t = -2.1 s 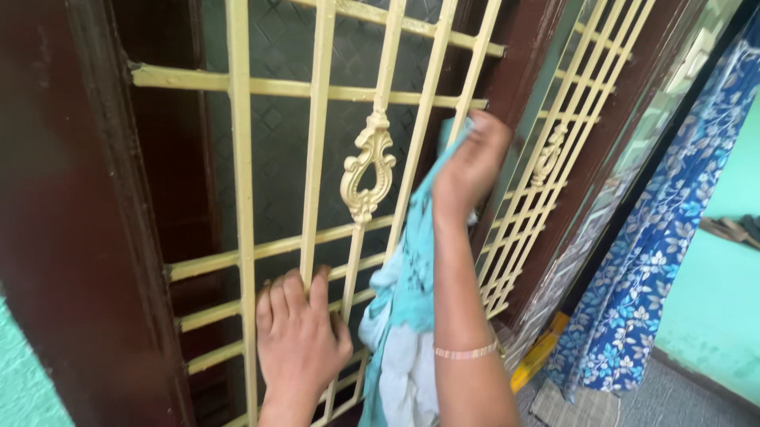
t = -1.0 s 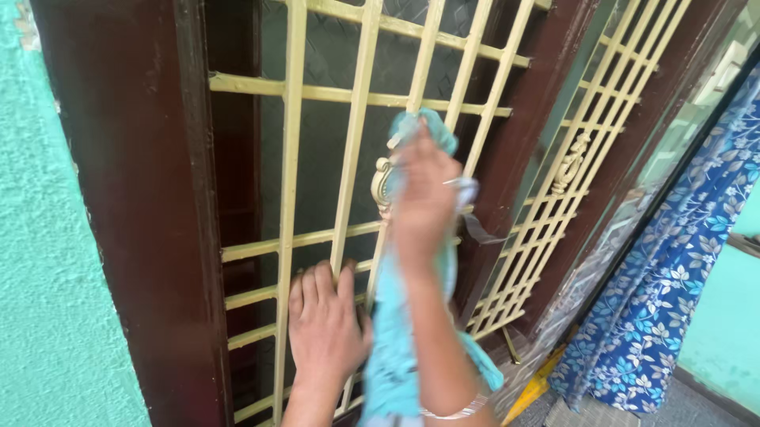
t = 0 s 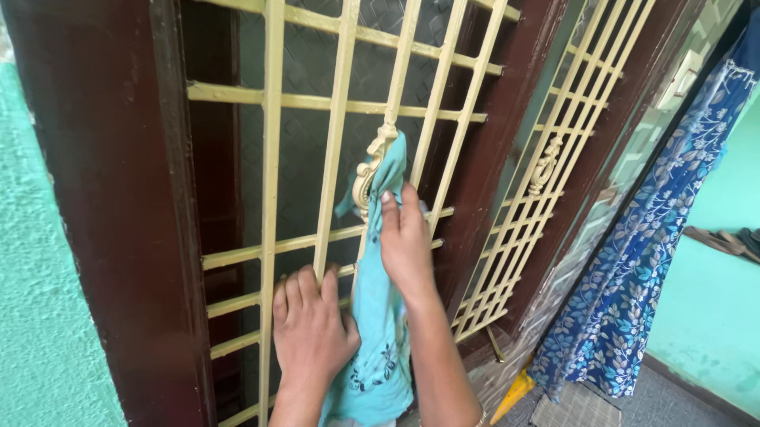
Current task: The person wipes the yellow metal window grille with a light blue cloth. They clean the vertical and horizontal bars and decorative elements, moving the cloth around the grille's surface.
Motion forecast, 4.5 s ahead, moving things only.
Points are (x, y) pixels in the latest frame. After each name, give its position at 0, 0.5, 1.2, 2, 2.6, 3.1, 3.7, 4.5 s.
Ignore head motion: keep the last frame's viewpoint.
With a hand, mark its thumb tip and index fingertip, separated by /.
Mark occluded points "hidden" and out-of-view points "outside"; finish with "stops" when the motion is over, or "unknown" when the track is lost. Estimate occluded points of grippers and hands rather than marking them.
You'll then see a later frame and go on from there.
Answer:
light blue patterned cloth: (378, 302) (380, 289) (364, 282) (324, 358) (256, 326) (328, 336) (246, 402) (336, 351)
left hand: (340, 314)/(330, 264) (332, 307)/(325, 268) (337, 316)/(322, 282) (326, 315)/(310, 284) (330, 332)/(318, 304) (316, 336)/(308, 311) (235, 386)/(211, 363) (321, 309)/(281, 244)
right hand: (382, 192)/(379, 175) (349, 235)/(337, 207) (311, 177)/(303, 122) (300, 220)/(281, 199) (236, 165)/(297, 111) (246, 224)/(271, 197) (230, 308)/(210, 285) (375, 275)/(373, 250)

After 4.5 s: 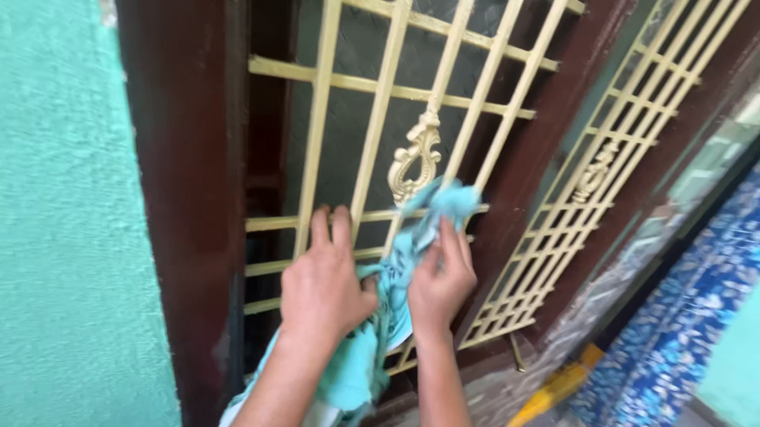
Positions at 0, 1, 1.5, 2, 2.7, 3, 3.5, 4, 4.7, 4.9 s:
light blue patterned cloth: (380, 318) (389, 275) (463, 180) (457, 152) (470, 198) (443, 212) (461, 187) (418, 189) (446, 189) (418, 191)
right hand: (427, 249)/(429, 223) (411, 269)/(410, 258) (480, 101)/(530, 41) outside (461, 58)/outside (453, 14)/outside (469, 49)/outside outside (397, 0)/outside (389, 26)/outside

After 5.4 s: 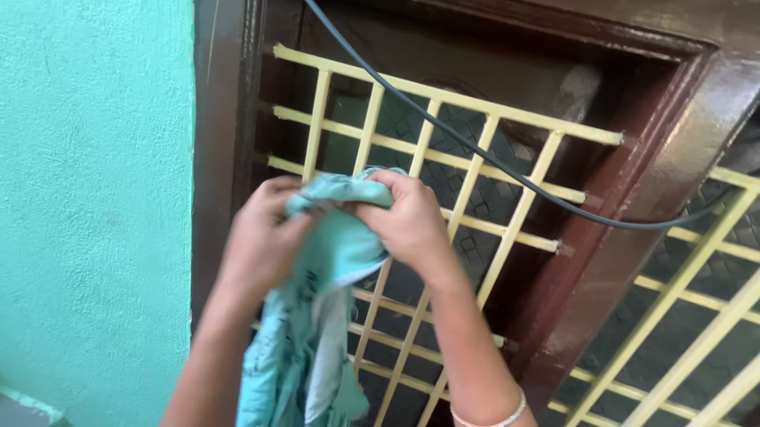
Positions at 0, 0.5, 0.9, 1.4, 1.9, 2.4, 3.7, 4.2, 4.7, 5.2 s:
light blue patterned cloth: (315, 285) (217, 252) (273, 268) (283, 268) (332, 272) (377, 285) (417, 305) (419, 308) (447, 309) (477, 315)
left hand: (320, 206)/(318, 197) (277, 124)/(286, 99) (282, 140)/(285, 93) (293, 134)/(297, 134) (335, 158)/(348, 137) (403, 153)/(403, 144) (443, 172)/(453, 165) (449, 179)/(467, 162) (498, 187)/(512, 179) (562, 194)/(578, 149)
right hand: (351, 202)/(356, 193) (365, 223)/(360, 202) (296, 158)/(295, 99) (317, 186)/(314, 107) (483, 234)/(478, 216) (450, 259)/(447, 220) (450, 396)/(444, 381) (411, 414)/(413, 400) (463, 370)/(470, 374) (528, 281)/(556, 233)

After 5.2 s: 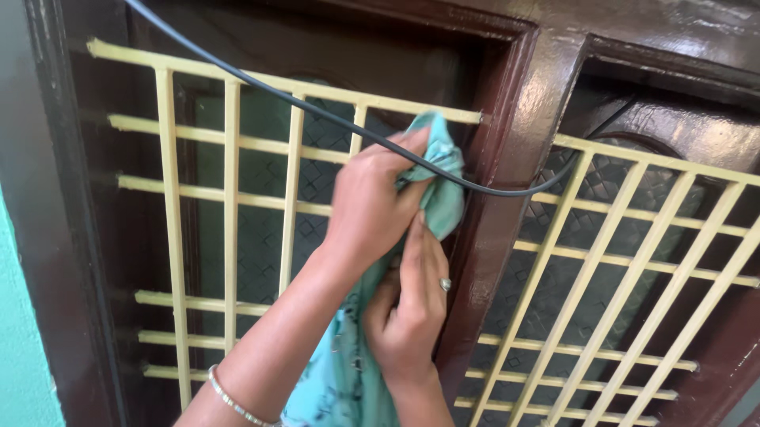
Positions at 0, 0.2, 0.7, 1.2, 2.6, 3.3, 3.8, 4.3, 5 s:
light blue patterned cloth: (356, 308) (357, 301) (364, 273) (364, 292) (362, 295) (333, 276) (325, 273) (321, 303) (300, 281)
left hand: (423, 175)/(428, 130) (425, 181)/(444, 105) (260, 173)/(246, 147) (254, 175)/(242, 168) (246, 178)/(233, 164) (247, 179)/(236, 166) (247, 178)/(237, 164) (249, 183)/(240, 170) (238, 186)/(239, 165)
right hand: (402, 265)/(417, 214) (385, 210)/(411, 167) (411, 197)/(419, 174) (412, 229)/(414, 224) (355, 255)/(369, 240) (320, 222)/(340, 201) (329, 224)/(354, 199) (307, 262)/(327, 238) (275, 221)/(294, 193)

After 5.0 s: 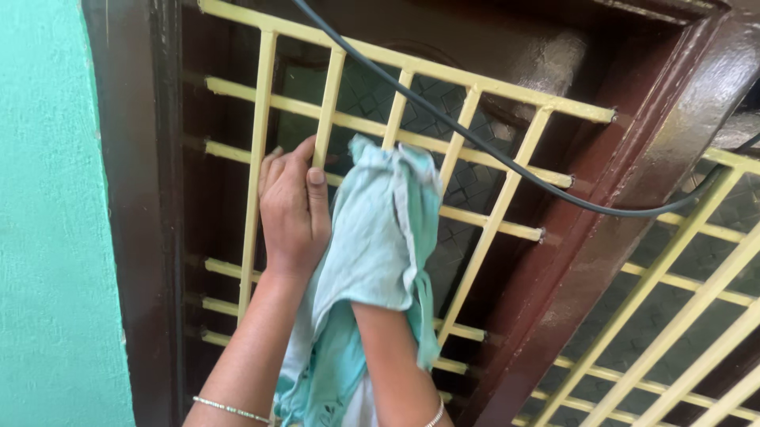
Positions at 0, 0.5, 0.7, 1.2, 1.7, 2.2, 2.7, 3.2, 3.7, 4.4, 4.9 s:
light blue patterned cloth: (362, 273) (362, 302) (328, 306) (285, 314) (279, 327) (265, 401) (253, 389) (285, 426) (283, 361) (238, 309) (245, 295)
left hand: (317, 169)/(317, 143) (260, 169)/(239, 140) (261, 170)/(240, 146) (259, 172)/(243, 150) (252, 177)/(237, 148) (293, 358)/(280, 314) (245, 289)/(268, 281) (264, 355)/(273, 350) (260, 242)/(291, 244) (226, 140)/(223, 117) (219, 156)/(220, 140)
right hand: (341, 205)/(363, 177) (349, 252)/(362, 222) (321, 248)/(332, 214) (320, 211)/(323, 174) (328, 219)/(317, 182) (304, 281)/(303, 274) (315, 375)/(313, 341) (353, 306)/(334, 304) (331, 307)/(329, 274) (256, 171)/(255, 142) (267, 169)/(253, 145)

